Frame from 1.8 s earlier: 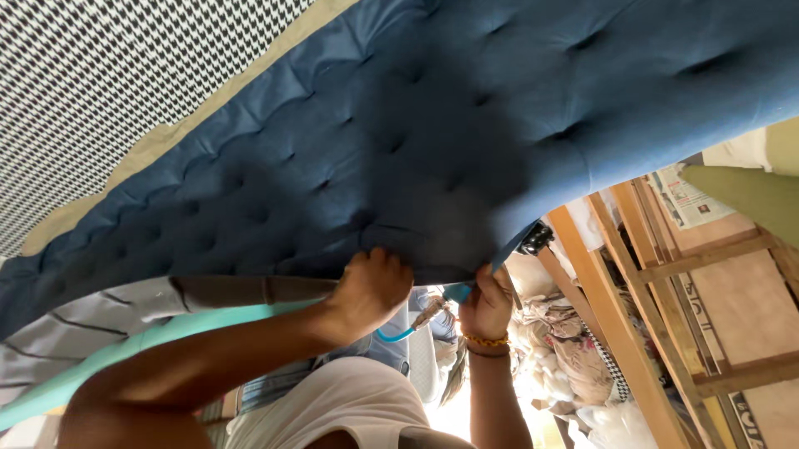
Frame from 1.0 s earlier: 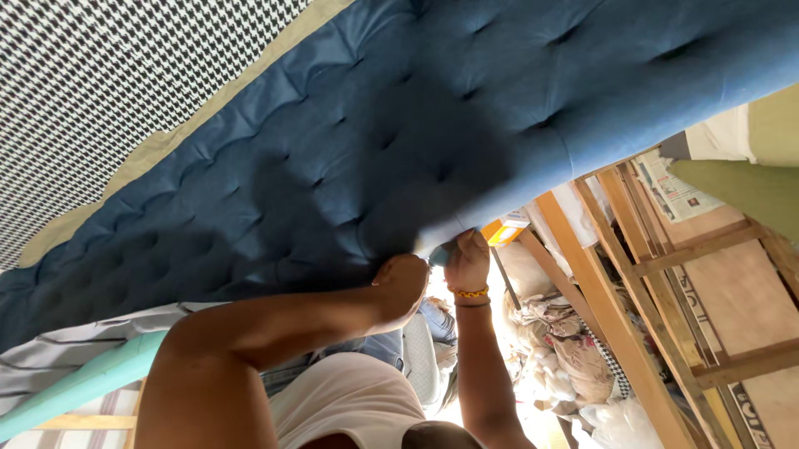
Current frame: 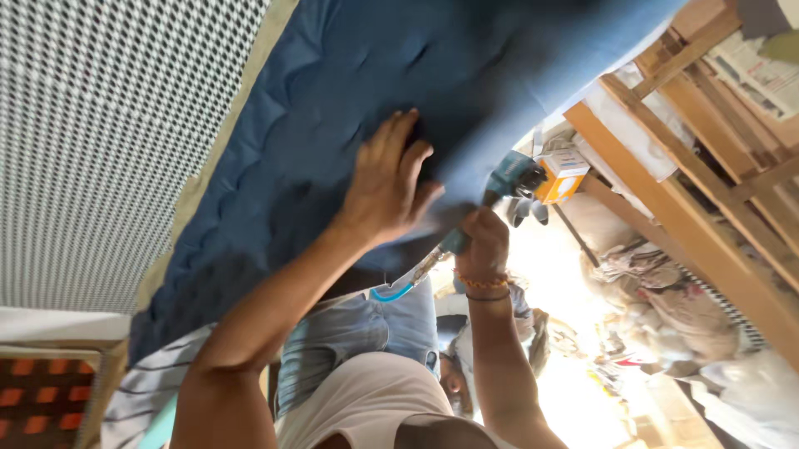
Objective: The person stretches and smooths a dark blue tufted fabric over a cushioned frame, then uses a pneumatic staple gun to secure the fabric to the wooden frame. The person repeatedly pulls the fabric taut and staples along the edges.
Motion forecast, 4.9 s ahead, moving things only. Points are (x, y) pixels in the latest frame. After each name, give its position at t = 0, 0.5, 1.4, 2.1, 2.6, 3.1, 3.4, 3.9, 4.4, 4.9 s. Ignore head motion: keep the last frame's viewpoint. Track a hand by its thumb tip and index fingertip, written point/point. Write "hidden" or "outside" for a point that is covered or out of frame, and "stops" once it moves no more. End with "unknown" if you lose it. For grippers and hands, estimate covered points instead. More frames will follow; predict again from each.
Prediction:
dark blue tufted fabric: (375, 125) (402, 99) (413, 92) (404, 91) (406, 93) (408, 104) (437, 133) (350, 150) (314, 145) (312, 189)
blue pneumatic staple gun: (507, 182) (465, 145) (427, 117) (427, 190) (411, 192) (451, 158) (441, 186) (428, 214) (449, 233) (454, 240)
left hand: (440, 193)/(430, 156) (446, 185)/(428, 137) (434, 155)/(419, 128) (388, 145)/(391, 128) (391, 145)/(389, 132) (397, 149)/(395, 128) (426, 196)/(396, 149) (344, 302)/(339, 300) (354, 207)/(351, 189) (399, 259)/(409, 217)
right hand: (470, 216)/(466, 217) (421, 171)/(415, 154) (401, 160)/(403, 129) (431, 200)/(439, 173) (420, 196)/(426, 172) (431, 182)/(473, 162) (402, 215)/(410, 206) (385, 246)/(386, 234) (423, 265)/(410, 241) (420, 278)/(418, 250)

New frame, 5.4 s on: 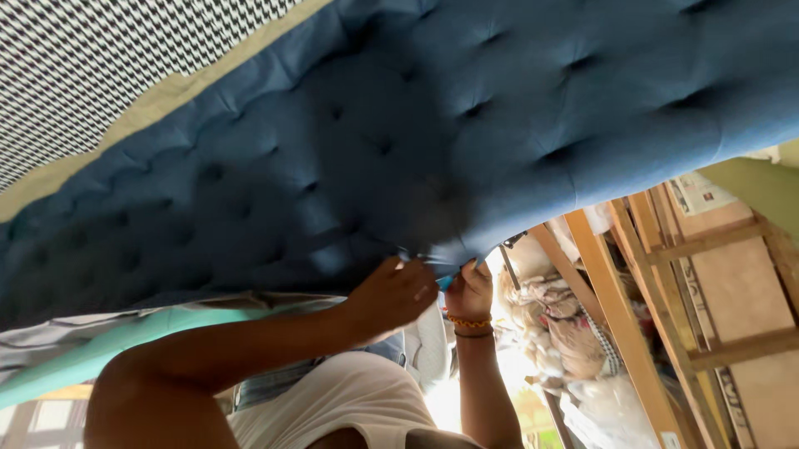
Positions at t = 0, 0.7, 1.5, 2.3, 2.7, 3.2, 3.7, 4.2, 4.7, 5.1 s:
dark blue tufted fabric: (381, 156) (383, 158) (428, 130) (466, 129) (467, 139) (457, 133) (452, 128) (456, 147) (473, 165) (471, 192)
blue pneumatic staple gun: (447, 282) (446, 269) (478, 208) (444, 152) (449, 175) (425, 227) (410, 219) (445, 188) (447, 212) (434, 236)
left hand: (420, 306)/(426, 289) (415, 318)/(408, 303) (449, 220)/(485, 205) (437, 191)/(466, 180) (412, 178)/(455, 174) (398, 174)/(448, 173) (396, 168)/(441, 171) (407, 175)/(454, 175) (434, 190)/(467, 186) (432, 235)/(446, 205)
right hand: (474, 261)/(462, 242) (469, 248)/(459, 232) (430, 217)/(430, 203) (408, 175)/(410, 162) (419, 196)/(449, 181) (422, 235)/(439, 214) (409, 225)/(427, 204) (414, 202)/(443, 203) (418, 219)/(469, 233) (394, 254)/(410, 250)

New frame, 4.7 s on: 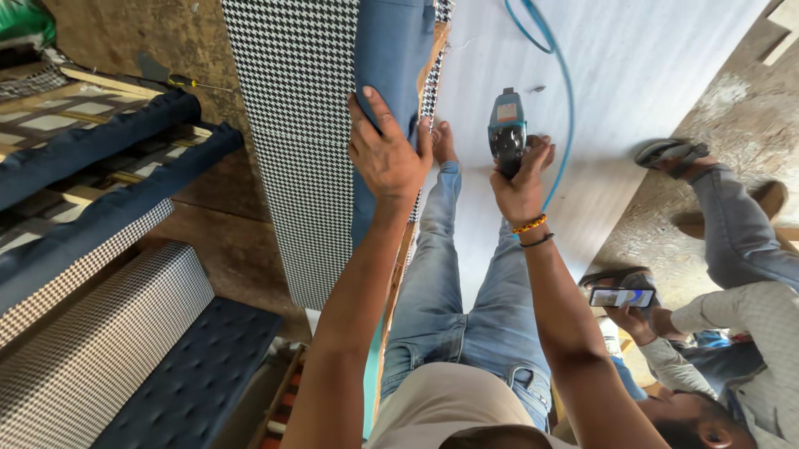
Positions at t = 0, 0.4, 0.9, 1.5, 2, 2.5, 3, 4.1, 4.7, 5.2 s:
dark blue tufted fabric: (390, 69) (393, 88) (390, 153) (378, 179) (388, 202) (399, 207) (406, 209) (380, 200) (389, 168) (386, 155)
blue pneumatic staple gun: (507, 131) (508, 164) (462, 192) (462, 194) (478, 206) (488, 203) (479, 198) hidden (437, 169) (417, 163)
left hand: (423, 119)/(366, 88) (422, 155)/(368, 116) (417, 277)/(411, 273) (385, 189)/(391, 182) (423, 231)/(416, 192) (411, 296)/(407, 280) (454, 307)/(447, 306) (435, 218)/(391, 194) (408, 200)/(352, 188) (407, 190)/(349, 184)
right hand: (496, 162)/(550, 129) (475, 209)/(484, 194) (434, 229)/(433, 230) (450, 238)/(444, 225) (466, 256)/(461, 240) (473, 245)/(476, 230) (466, 244)/(465, 231) (446, 208)/(436, 197) (411, 206)/(402, 200) (397, 196)/(389, 181)

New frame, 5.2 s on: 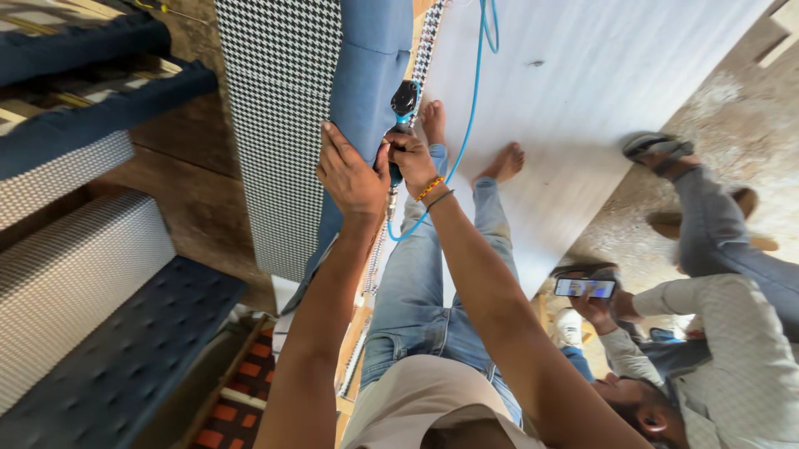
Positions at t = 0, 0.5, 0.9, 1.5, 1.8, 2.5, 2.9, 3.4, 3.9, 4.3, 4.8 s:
dark blue tufted fabric: (368, 87) (362, 92) (360, 95) (356, 93) (361, 91) (383, 150) (376, 180) (383, 187) (381, 206) (397, 202) (400, 208)
blue pneumatic staple gun: (403, 106) (445, 158) (420, 182) (416, 178) (435, 157) (453, 208) (452, 207) (456, 215) (473, 226) (496, 217) (487, 220)
left hand: (388, 131)/(321, 111) (378, 143)/(321, 122) (373, 152)/(321, 127) (369, 151)/(319, 127) (377, 147)/(324, 124) (385, 260)/(366, 246) (413, 280)/(409, 275) (391, 209)/(397, 202) (418, 243)/(423, 204) (423, 297)/(427, 270) (443, 314)/(442, 305)
right hand: (376, 142)/(370, 124) (452, 178)/(461, 149) (430, 192)/(425, 162) (427, 180)/(420, 157) (435, 179)/(454, 145) (432, 242)/(433, 239) (422, 234)/(424, 231) (436, 242)/(441, 231) (453, 261)/(454, 243) (476, 244)/(471, 234) (468, 247)/(463, 234)

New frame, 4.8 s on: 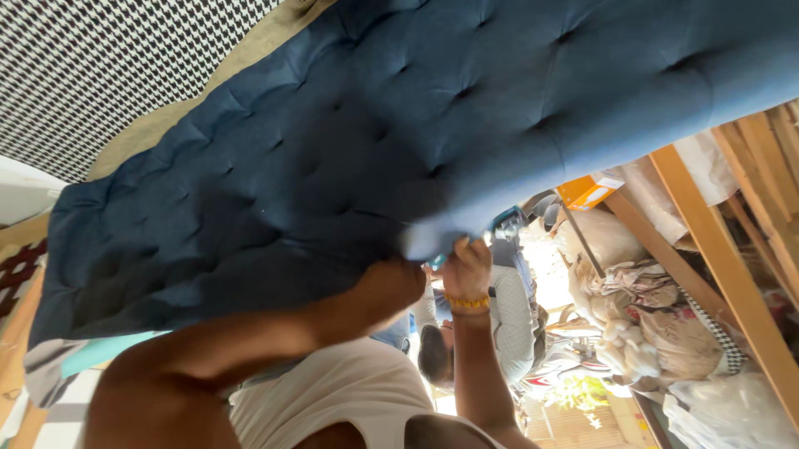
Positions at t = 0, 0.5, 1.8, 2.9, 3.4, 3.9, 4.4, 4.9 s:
dark blue tufted fabric: (375, 150) (373, 144) (375, 148) (422, 133) (436, 126) (430, 119) (411, 104) (418, 103)
blue pneumatic staple gun: (502, 227) (504, 226) (447, 262) (456, 173) (437, 142) (436, 177) (406, 208) (406, 200)
left hand: (407, 294)/(408, 286) (425, 264)/(434, 252) (445, 207)/(446, 206) (437, 207)/(415, 168) (431, 181)/(416, 157) (407, 162)/(396, 145) (372, 148)/(388, 141) (378, 147)/(393, 142)
right hand: (462, 240)/(459, 224) (462, 243)/(459, 234) (471, 247)/(466, 250) (409, 191)/(406, 184) (396, 163)/(401, 157) (426, 203)/(443, 188) (404, 217)/(420, 194) (406, 207)/(420, 185)

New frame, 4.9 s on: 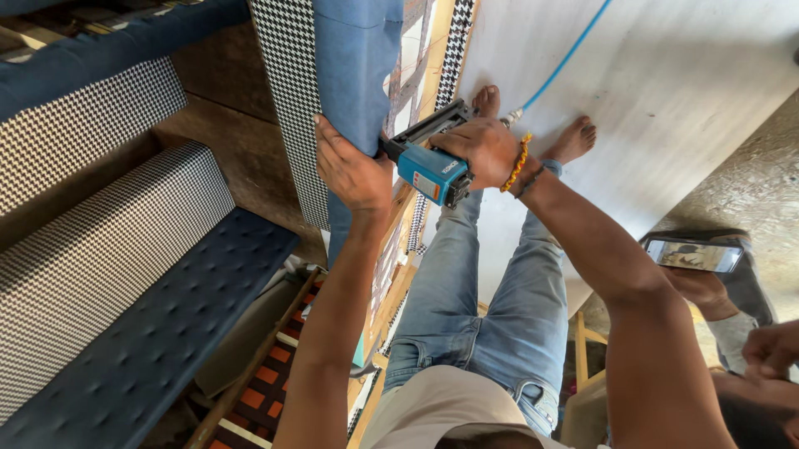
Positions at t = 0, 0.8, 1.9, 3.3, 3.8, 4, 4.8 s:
dark blue tufted fabric: (356, 75) (395, 102) (415, 178) (396, 177) (382, 184) (371, 185) (375, 186)
blue pneumatic staple gun: (431, 167) (513, 169) (436, 211) (442, 66) (386, 59) stops
left hand: (380, 132)/(318, 117) (430, 173)/(368, 135) (450, 298)/(445, 283) (438, 249)/(418, 222) (428, 247)/(405, 223) (409, 227)/(392, 216) (410, 213)/(398, 212)
right hand: (447, 175)/(434, 144) (484, 219)/(491, 209) (467, 239)/(463, 228) (535, 131)/(496, 112) (470, 95)/(432, 95) (462, 95)/(424, 79) (411, 206)/(394, 200)

